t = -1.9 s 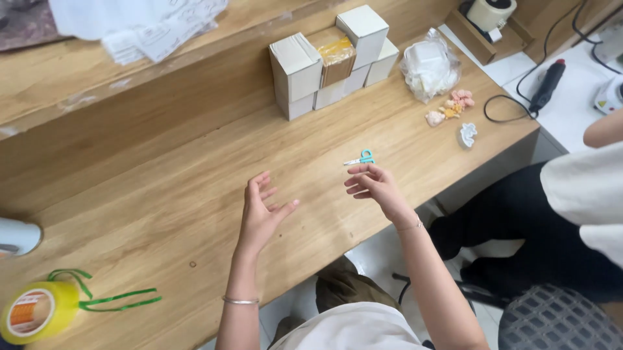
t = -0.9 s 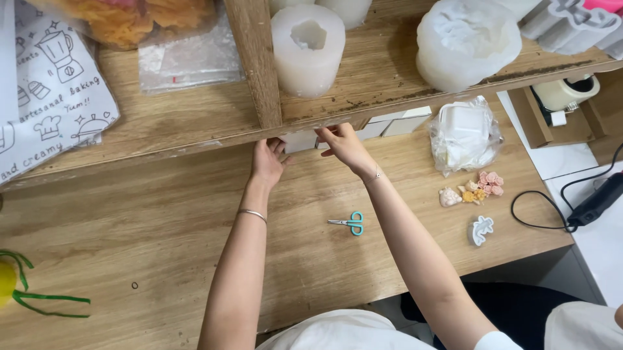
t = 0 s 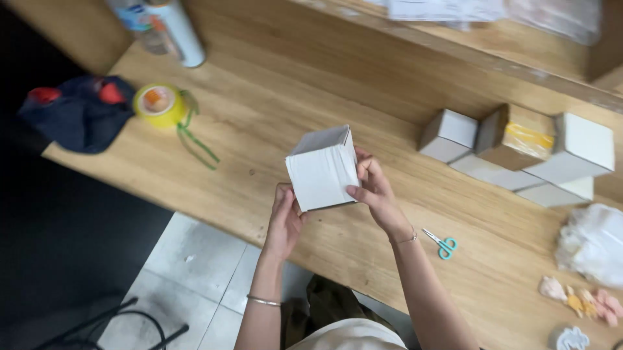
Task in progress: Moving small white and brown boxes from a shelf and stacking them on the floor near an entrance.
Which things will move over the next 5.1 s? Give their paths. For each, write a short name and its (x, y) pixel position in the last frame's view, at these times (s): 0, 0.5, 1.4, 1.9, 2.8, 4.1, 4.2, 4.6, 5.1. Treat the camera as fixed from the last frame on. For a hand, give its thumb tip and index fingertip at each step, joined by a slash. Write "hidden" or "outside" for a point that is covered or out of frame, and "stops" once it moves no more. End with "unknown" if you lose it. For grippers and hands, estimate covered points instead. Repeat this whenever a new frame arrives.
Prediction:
small white cardboard box: (322, 170) outside outside outside hidden hidden hidden hidden hidden
left hand: (286, 192)/(296, 192) outside outside outside outside unknown
right hand: (348, 188)/(362, 178) (174, 337)/(172, 315) outside outside outside unknown

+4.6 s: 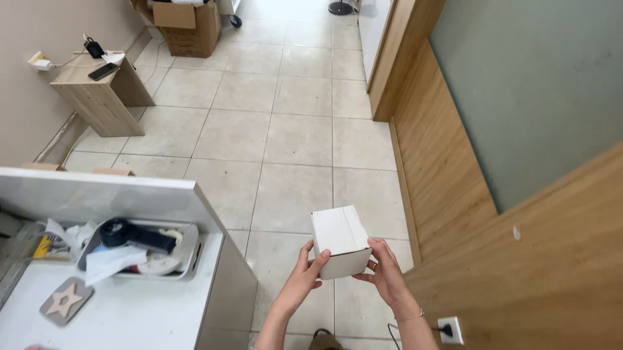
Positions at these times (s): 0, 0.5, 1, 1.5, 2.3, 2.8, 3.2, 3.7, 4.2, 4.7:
small white cardboard box: (341, 242) (335, 137) (328, 49) (334, 3) outside outside outside outside outside outside
left hand: (325, 250)/(311, 241) (322, 140)/(312, 154) (319, 50)/(311, 70) (326, 5)/(320, 24) outside outside outside outside outside outside
right hand: (374, 240)/(365, 243) (358, 137)/(352, 147) (348, 50)/(343, 63) (349, 3)/(345, 15) outside outside outside outside outside outside

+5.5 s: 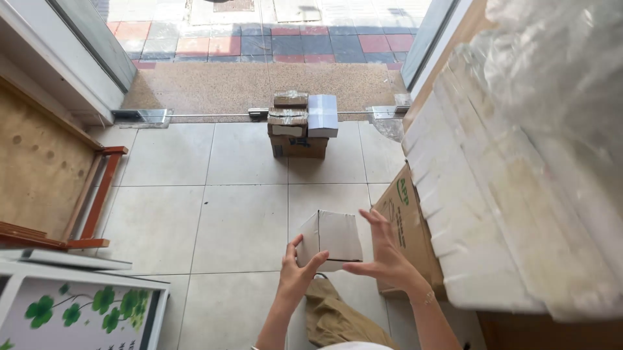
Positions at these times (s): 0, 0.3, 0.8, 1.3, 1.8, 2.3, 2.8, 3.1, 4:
small white cardboard box: (329, 241) (334, 159) (315, 72) (320, 52) (321, 63) (314, 80) (311, 75) (309, 75) hidden
left hand: (326, 254)/(302, 236) (340, 182)/(314, 166) (316, 93)/(307, 95) (313, 78)/(296, 79) (301, 147)/(293, 152) (314, 172)/(305, 176) (322, 180)/(312, 184) (311, 153)/(302, 157) (273, 209)/(284, 219)
right hand: (345, 269)/(363, 210) (346, 200)/(345, 141) (320, 104)/(324, 65) (331, 79)/(330, 58) (330, 87)/(324, 66) (319, 100)/(318, 80) (316, 96)/(314, 77) (313, 111)/(310, 108) (264, 210)/(251, 217)

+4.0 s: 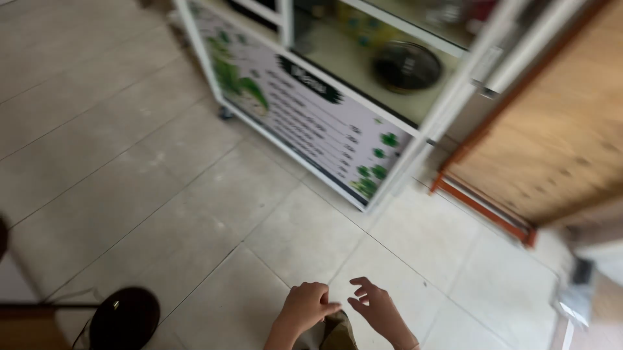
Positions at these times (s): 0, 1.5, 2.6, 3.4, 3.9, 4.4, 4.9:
left hand: (339, 308)/(321, 311) (67, 75)/(40, 72) outside outside outside outside outside
right hand: (348, 302)/(351, 285) (84, 65)/(83, 58) outside outside outside outside outside

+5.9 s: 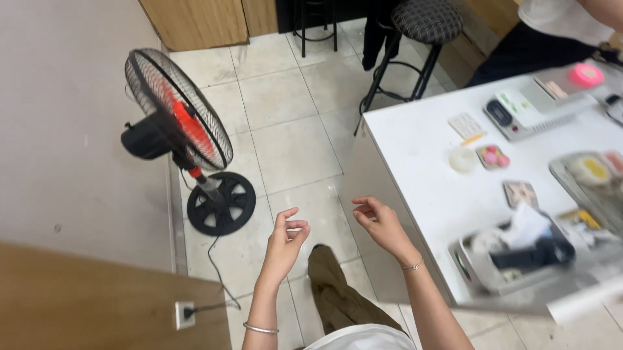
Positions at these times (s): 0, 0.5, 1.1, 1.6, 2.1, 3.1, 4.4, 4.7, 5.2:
left hand: (307, 228)/(296, 210) (297, 97)/(275, 84) outside outside outside outside outside outside outside
right hand: (356, 212)/(355, 201) (332, 86)/(331, 83) (320, 1)/outside outside outside outside outside outside outside

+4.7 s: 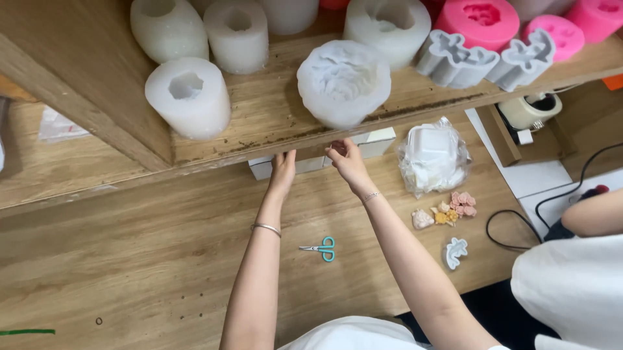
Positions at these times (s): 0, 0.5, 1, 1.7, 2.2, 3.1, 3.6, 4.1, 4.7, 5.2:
small brown box with yellow tape: (311, 153) (303, 174) (254, 283) outside outside hidden hidden hidden outside outside
left hand: (293, 147)/(287, 140) (283, 182)/(280, 183) (228, 298)/(211, 286) outside outside unknown
right hand: (326, 148)/(330, 139) (324, 169)/(331, 180) (279, 252)/(274, 241) outside outside unknown

